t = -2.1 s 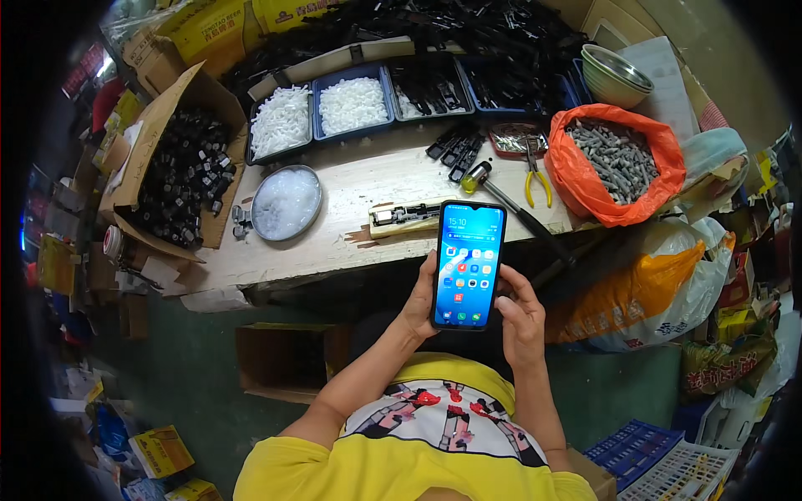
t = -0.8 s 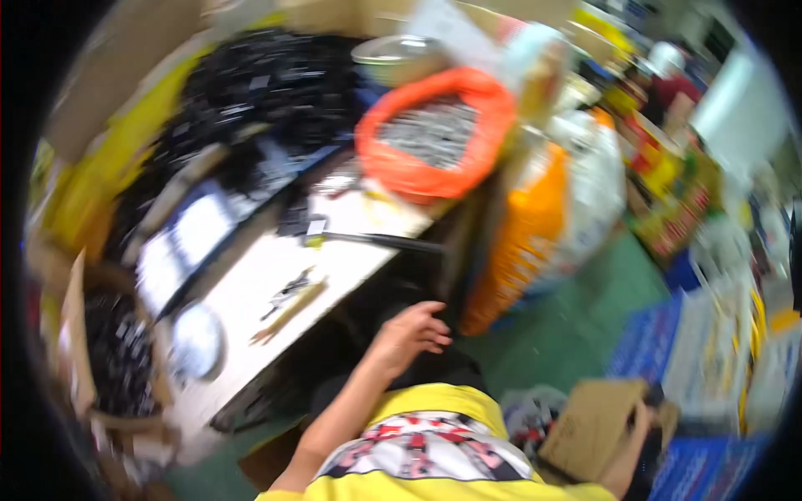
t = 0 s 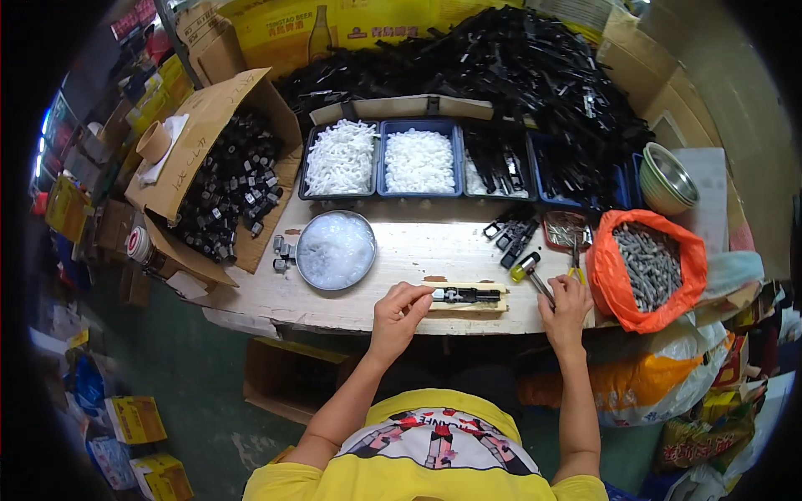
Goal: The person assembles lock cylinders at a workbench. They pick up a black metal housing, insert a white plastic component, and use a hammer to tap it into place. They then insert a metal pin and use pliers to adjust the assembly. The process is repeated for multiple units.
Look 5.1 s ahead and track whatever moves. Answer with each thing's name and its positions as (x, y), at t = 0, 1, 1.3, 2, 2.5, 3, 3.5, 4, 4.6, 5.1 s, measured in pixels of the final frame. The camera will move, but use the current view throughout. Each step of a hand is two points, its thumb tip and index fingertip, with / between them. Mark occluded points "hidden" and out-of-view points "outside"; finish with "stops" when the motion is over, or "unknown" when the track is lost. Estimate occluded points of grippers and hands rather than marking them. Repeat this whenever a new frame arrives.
left hand: (429, 300)/(433, 292) (447, 204)/(445, 201) (472, 190)/(471, 188) (481, 183)/(483, 187) (486, 177)/(487, 173) (474, 191)/(482, 193) (551, 202)/(552, 200) (542, 197)/(550, 197) (555, 203)/(551, 204) (553, 191)/(555, 190)
right hand: (545, 298)/(551, 283) (544, 302)/(548, 291) (560, 266)/(563, 258) (553, 234)/(552, 228) (555, 233)/(556, 229) (557, 235)/(557, 230) (556, 240)/(554, 232) (571, 228)/(571, 224) (583, 192)/(583, 191) (589, 213)/(590, 212)

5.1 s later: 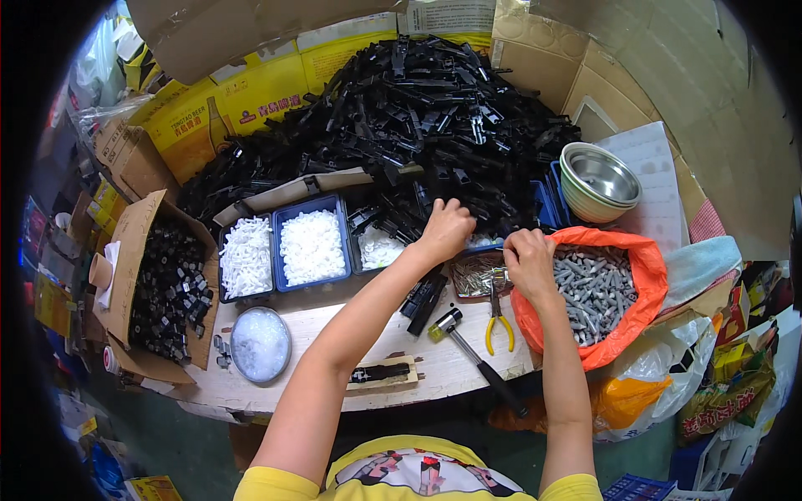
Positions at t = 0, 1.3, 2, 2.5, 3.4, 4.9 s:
left hand: (465, 234)/(467, 232) (397, 374)/(397, 365) (387, 384)/(387, 372) (369, 380)/(367, 370) (374, 380)/(371, 376) (273, 229)/(275, 223)
right hand: (506, 251)/(507, 249) (400, 370)/(398, 367) (400, 375)/(396, 371) (399, 379)/(397, 375) (389, 376)/(387, 372) (593, 295)/(599, 284)

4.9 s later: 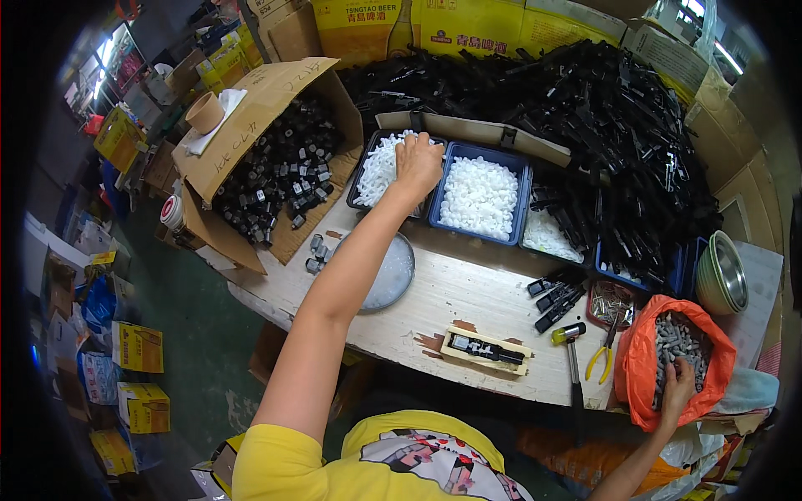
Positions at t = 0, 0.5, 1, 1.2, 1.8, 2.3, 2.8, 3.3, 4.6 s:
thin white plastic rod: hidden (433, 130) (400, 108) (370, 191) (351, 246) (383, 270) (466, 332) (473, 341) hidden
grey pin: hidden hidden hidden hidden hidden (611, 362) (495, 351) (497, 351) (509, 354)
left hand: (434, 157)/(438, 153) (433, 154)/(438, 153) (404, 113)/(406, 113) (374, 197)/(373, 188) (343, 248)/(348, 244) (381, 273)/(381, 265) (463, 337)/(465, 326) (466, 344)/(472, 335) (483, 357)/(487, 338)
right hand: (669, 369)/(677, 361) (669, 371)/(674, 361) (676, 354)/(688, 338) (679, 355)/(686, 343) (683, 358)/(690, 350) (616, 365)/(621, 364) (493, 359)/(496, 346) (497, 357)/(500, 345) (522, 366)/(523, 352)

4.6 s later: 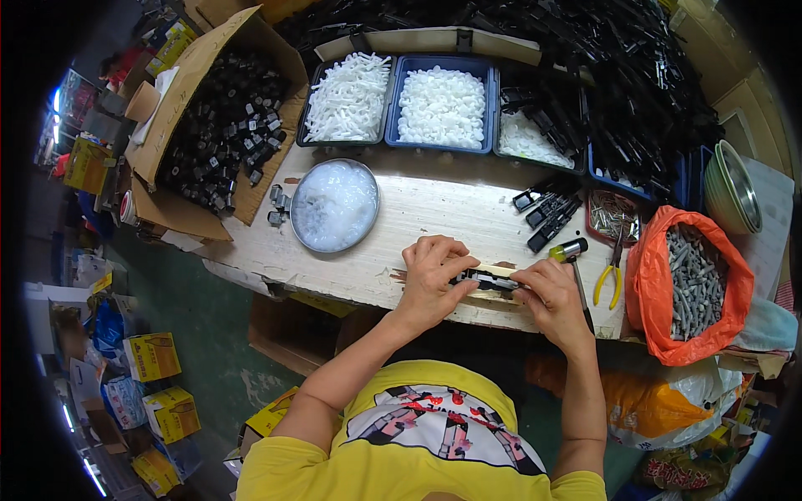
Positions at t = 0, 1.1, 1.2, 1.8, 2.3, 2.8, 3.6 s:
flat black housing cover: hidden hidden hidden hidden hidden (564, 131) (494, 267)
black housing with open channel: (554, 224) (554, 224) (554, 224) (542, 216) (484, 202) stops
bunch of black housings: (541, 202) (541, 202) (541, 202) (537, 195) (499, 179) stops
left hand: (473, 287)/(474, 265) (466, 289)/(471, 284) (466, 289)/(470, 284) (467, 290)/(471, 286) (465, 290)/(469, 286) (470, 288)/(470, 281) (453, 285)/(468, 264)
right hand: (519, 295)/(517, 278) (521, 300)/(507, 288) (534, 276)/(519, 262) (548, 223)/(542, 193) (542, 146)/(542, 142) (557, 147)/(556, 140) (520, 276)/(518, 273)

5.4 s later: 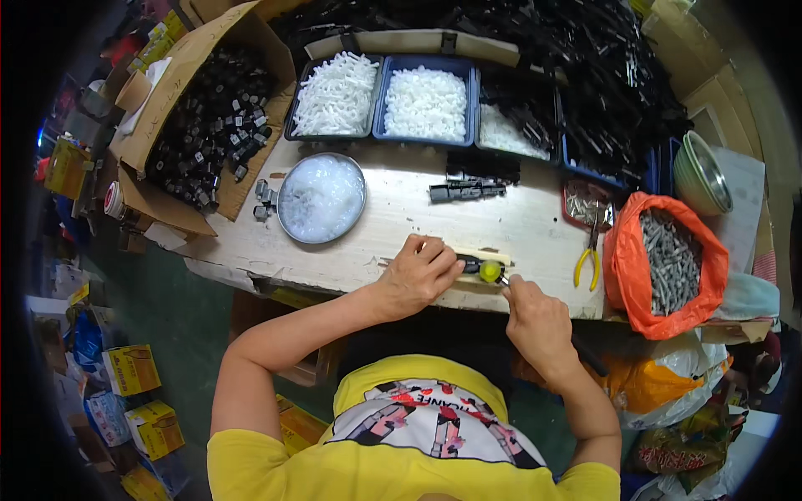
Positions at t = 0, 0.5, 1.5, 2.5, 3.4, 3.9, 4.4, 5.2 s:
small hammer with yellow head and black handle: (533, 304) (531, 305) (524, 276) (484, 309) (559, 277) stops
yellow-handled pliers: (590, 253) (590, 253) (590, 253) (590, 253) (590, 253) (575, 265) (479, 300) (437, 319)
black housing with open channel: (475, 268) (475, 268) (475, 268) (475, 268) (461, 241) (429, 285) (413, 286) (375, 334)
flat black housing cover: (472, 264) (470, 264) (459, 260) (463, 260) (465, 238) (427, 285) (412, 284) (371, 334)
left hand: (442, 279)/(459, 261) (443, 279)/(457, 263) (426, 267)/(429, 257) (391, 276)/(399, 228) (455, 251)/(464, 222) (436, 250)/(445, 242) (437, 279)/(444, 263) (388, 300)/(405, 312)
right hand: (511, 294)/(516, 282) (504, 290)/(512, 288) (494, 251)/(501, 253) (451, 288)/(451, 273) (571, 261)/(582, 249) (559, 266)/(566, 268) (473, 318)/(484, 305) (444, 339)/(455, 322)

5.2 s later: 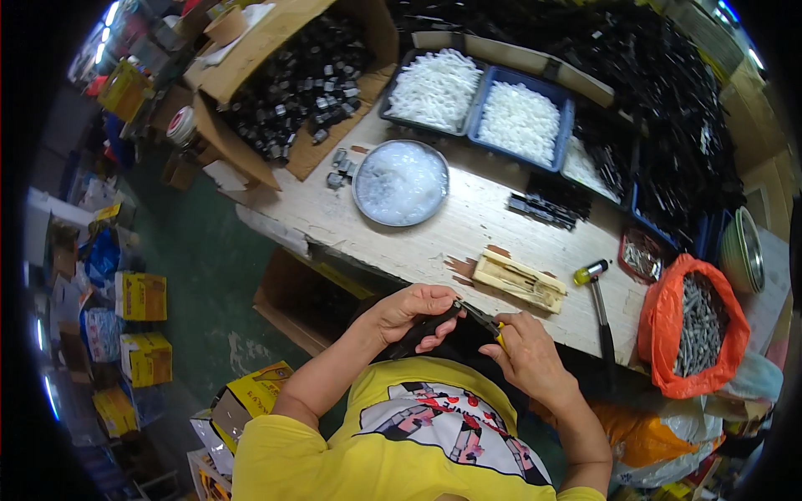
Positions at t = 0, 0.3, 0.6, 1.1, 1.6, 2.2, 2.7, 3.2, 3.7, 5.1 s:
yellow-handled pliers: (494, 328) (618, 306) (632, 301) (639, 308) stops
black housing with open channel: (541, 212) (541, 212) (541, 212) (533, 212) (511, 277) (510, 279) (521, 281) (519, 283) (519, 283) hidden
small grey metal cap: hidden (336, 182) (337, 181) (339, 188) (450, 241) (491, 270) (492, 269) (487, 271) (487, 271) hidden
small white plastic piece: hidden hidden hidden hidden hidden hidden hidden hidden (516, 117) (525, 268)
left hand: (448, 299)/(459, 314) (339, 286)/(333, 275) (338, 188)/(335, 175) (333, 191)/(334, 181) (446, 246)/(451, 236) (492, 269)/(487, 263) (493, 268)/(488, 264) (528, 143)/(511, 133) (522, 128)/(522, 122) (520, 273)/(527, 261)
right hand: (487, 349)/(502, 336) (610, 300)/(615, 311) (629, 303)/(639, 310) (540, 228)/(537, 220) (522, 296)/(519, 289) (520, 302)/(515, 291) (547, 285)/(549, 275) (637, 286)/(643, 281) (631, 254)/(633, 250) (530, 275)/(534, 266)

